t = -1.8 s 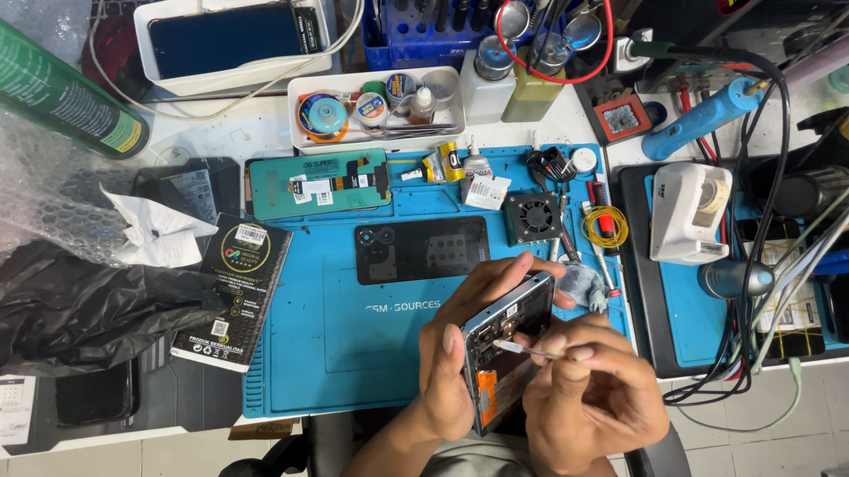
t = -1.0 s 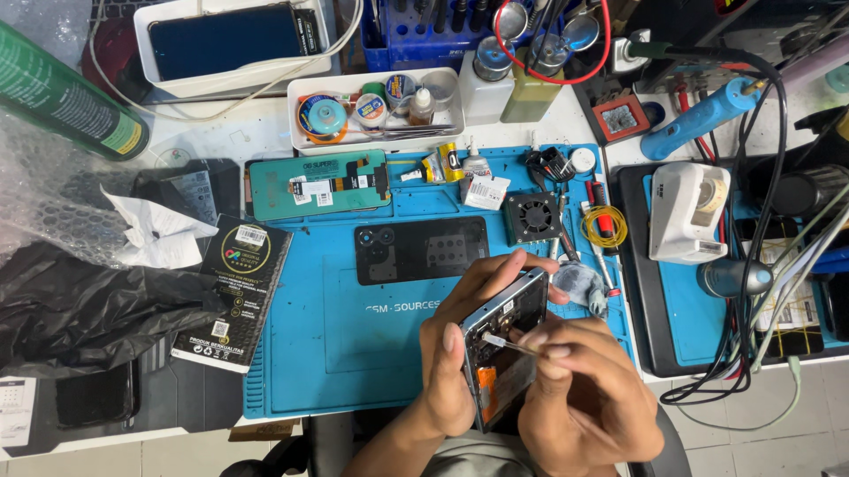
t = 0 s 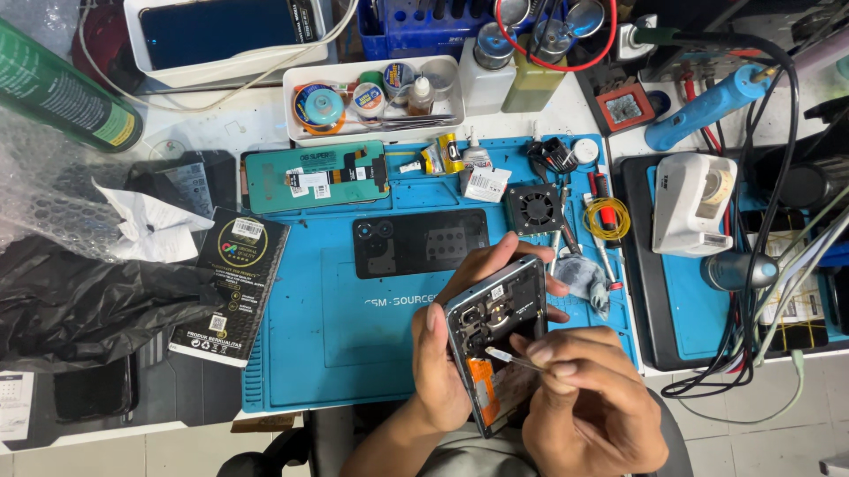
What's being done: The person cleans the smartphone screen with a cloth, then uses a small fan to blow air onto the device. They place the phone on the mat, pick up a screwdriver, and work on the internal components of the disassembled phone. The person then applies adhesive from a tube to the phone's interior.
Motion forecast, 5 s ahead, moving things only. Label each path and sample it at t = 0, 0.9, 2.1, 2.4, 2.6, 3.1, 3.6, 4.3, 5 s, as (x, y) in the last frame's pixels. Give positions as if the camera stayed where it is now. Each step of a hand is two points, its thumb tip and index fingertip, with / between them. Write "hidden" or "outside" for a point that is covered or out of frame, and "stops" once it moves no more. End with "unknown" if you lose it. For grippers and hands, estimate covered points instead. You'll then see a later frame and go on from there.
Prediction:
opened smartphone with exposed internals: (499, 344) (497, 346) (470, 348) (385, 358) (395, 342) (384, 363) (421, 334) stops
black phone back cover: (419, 242) (419, 242) (419, 242) (419, 242) (419, 242) (419, 242) (380, 256) (257, 429) outside
left hand: (426, 301)/(513, 238) (423, 297)/(513, 238) (394, 292)/(482, 239) (308, 348)/(342, 273) (325, 363)/(337, 285) (368, 402)/(316, 300) (384, 369)/(331, 288) (270, 427)/(287, 242) (295, 384)/(487, 308)
right hand: (549, 357)/(565, 355) (528, 348)/(541, 344) (760, 335)/(754, 334) (669, 120)/(687, 103) (491, 172)/(474, 158) (451, 266)/(445, 197) (453, 255)/(443, 197) (443, 355)/(439, 336) outside

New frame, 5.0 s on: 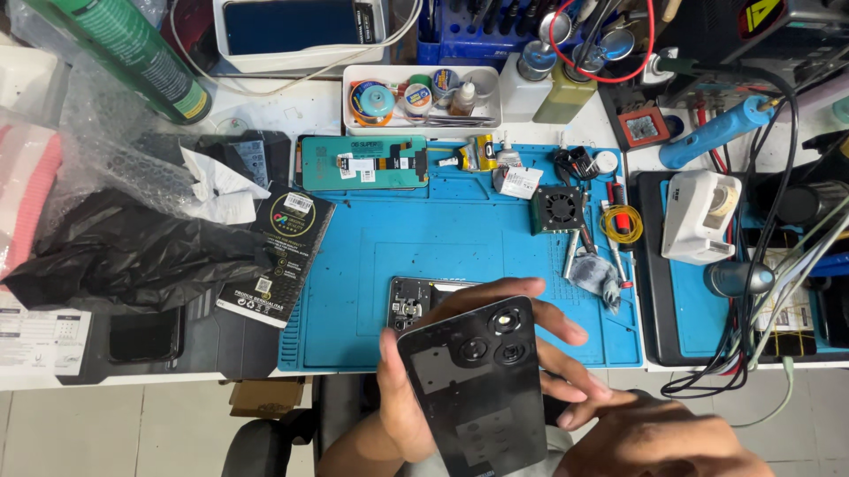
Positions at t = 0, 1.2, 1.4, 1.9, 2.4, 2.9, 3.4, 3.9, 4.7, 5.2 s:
black phone back cover: (478, 391) (502, 380) (442, 353) (336, 331) (400, 234) (445, 230) stops
yellow adhesive tube: (478, 155) (478, 155) (478, 155) (478, 155) (478, 155) (478, 155) (478, 155) (460, 168) (432, 275) (448, 302)
small white tube cap: (447, 162) (447, 162) (447, 162) (447, 162) (447, 162) (447, 162) (447, 162) (431, 183) (420, 258) (414, 299)
left hand: (376, 321)/(536, 276) (392, 320)/(541, 286) (347, 283)/(459, 246) (238, 306)/(315, 248) (339, 233)/(348, 177) (407, 261)/(397, 187) (391, 272)/(387, 203) (406, 258)/(388, 195) (412, 295)/(410, 277) (439, 329)/(419, 304)
right hand: (650, 452)/(606, 466) (691, 450)/(700, 444) (802, 254)/(825, 250) outside (627, 116)/(710, 35) (467, 282)/(469, 179) (481, 210)/(493, 174) (477, 180)/(504, 117) (456, 325)/(452, 269) (451, 337)/(462, 309)

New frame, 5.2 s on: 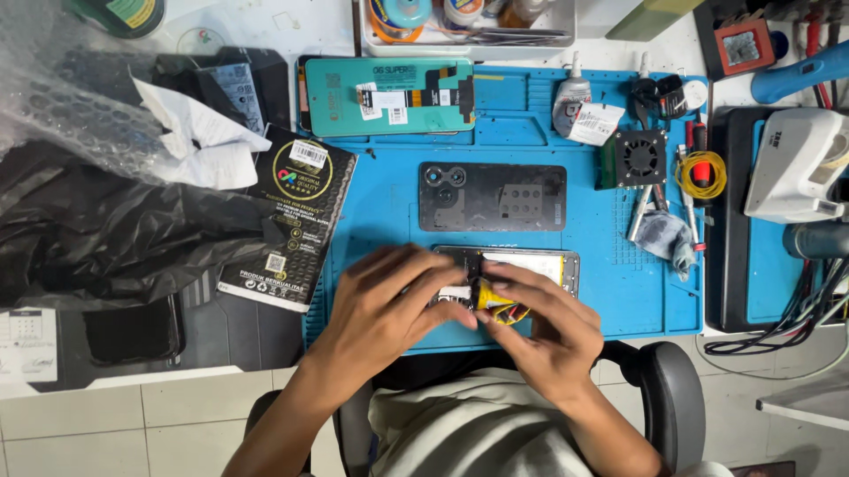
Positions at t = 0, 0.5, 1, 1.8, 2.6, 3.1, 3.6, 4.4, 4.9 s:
yellow adhesive tube: (499, 298) (485, 327) (491, 264) (472, 272) (467, 275) (466, 280) (466, 286) (463, 297) (463, 303)
small white tube cap: (454, 293) (410, 279) (400, 253) hidden hidden hidden hidden hidden hidden
left hand: (474, 311)/(450, 282) (410, 256)/(397, 267) (415, 267)/(396, 253) (431, 328)/(421, 244) stops
right hand: (485, 316)/(501, 286) (476, 337)/(489, 320) (490, 282)/(496, 249) (467, 294)/(482, 262) (465, 297)/(477, 265) (466, 297)/(474, 267) (469, 303)/(472, 271) (466, 318)/(470, 284) (467, 325)/(470, 292)

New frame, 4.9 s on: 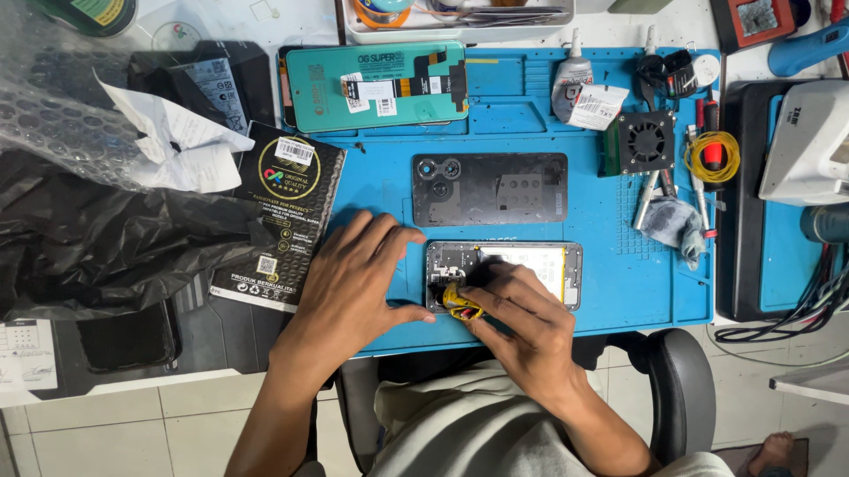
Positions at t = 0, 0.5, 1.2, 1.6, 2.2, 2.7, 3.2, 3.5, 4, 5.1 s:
yellow adhesive tube: (459, 301) (458, 307) (461, 315) (464, 315) (477, 315) (487, 288) (467, 257) (467, 257) (464, 264) (464, 268)
right hand: (465, 320)/(468, 287) (467, 325)/(467, 291) (469, 332)/(467, 300) (476, 331)/(470, 301) (488, 332)/(485, 300) (484, 308)/(489, 274) (468, 270)/(477, 240) (472, 272)/(478, 241) (473, 276)/(474, 249) (472, 280)/(474, 253)

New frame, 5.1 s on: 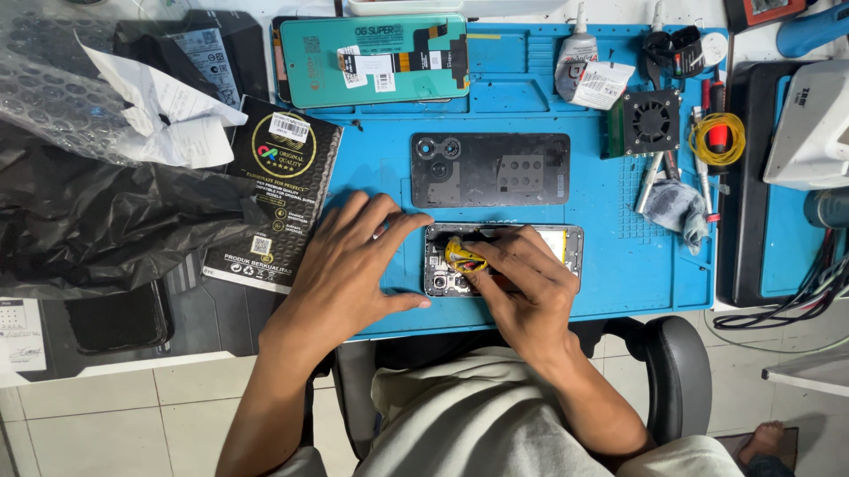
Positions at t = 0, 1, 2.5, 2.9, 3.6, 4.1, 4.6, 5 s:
yellow adhesive tube: (463, 254) (462, 272) (461, 289) (461, 296) (524, 319) (566, 360) (571, 357) (565, 349)
right hand: (470, 267)/(473, 239) (472, 283)/(473, 257) (470, 302)/(469, 274) (473, 309)/(468, 280) (511, 331)/(522, 298) (550, 376)/(559, 344) (559, 375)/(565, 342) (557, 369)/(558, 336)

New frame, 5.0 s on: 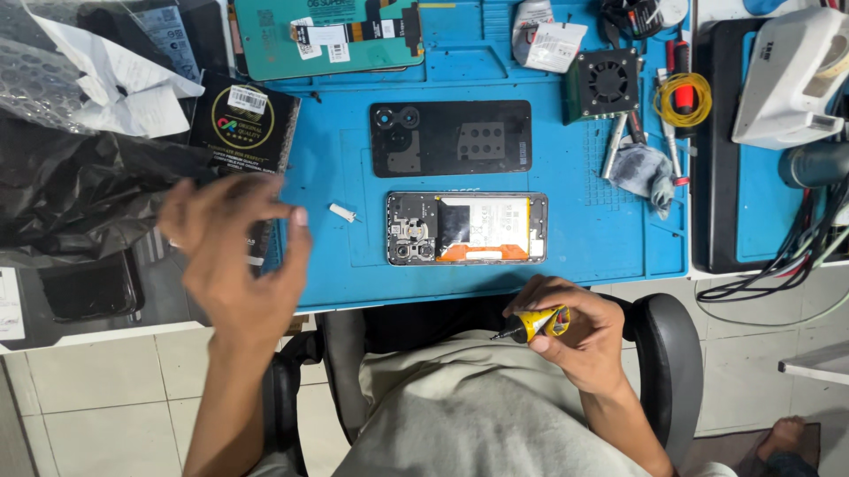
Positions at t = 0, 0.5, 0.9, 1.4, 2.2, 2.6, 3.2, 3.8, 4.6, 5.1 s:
opened smartphone with exposed internals: (467, 228) (467, 228) (467, 228) (467, 228) (477, 241) (491, 252) (496, 259) (497, 260) (500, 252) (545, 275)
yellow adhesive tube: (539, 323) (531, 315) (532, 314) (530, 311) (567, 315) (576, 322) (534, 319) (527, 317) (534, 289) (602, 264)
left hand: (300, 205)/(271, 176) (383, 259)/(406, 248) (378, 258)/(393, 247) (338, 246)/(313, 214) (417, 300)/(391, 186) (445, 320)/(420, 202) (461, 341)/(436, 215) (465, 336)/(448, 224) (459, 312)/(441, 197) (481, 194)/(590, 162)
right hand: (530, 343)/(532, 311) (523, 332)/(525, 300) (524, 334)/(526, 300) (524, 332)/(523, 297) (563, 337)/(555, 298) (566, 340)/(565, 303) (518, 319)/(530, 296) (519, 317)/(523, 294) (513, 289)/(526, 270) (581, 273)/(620, 232)

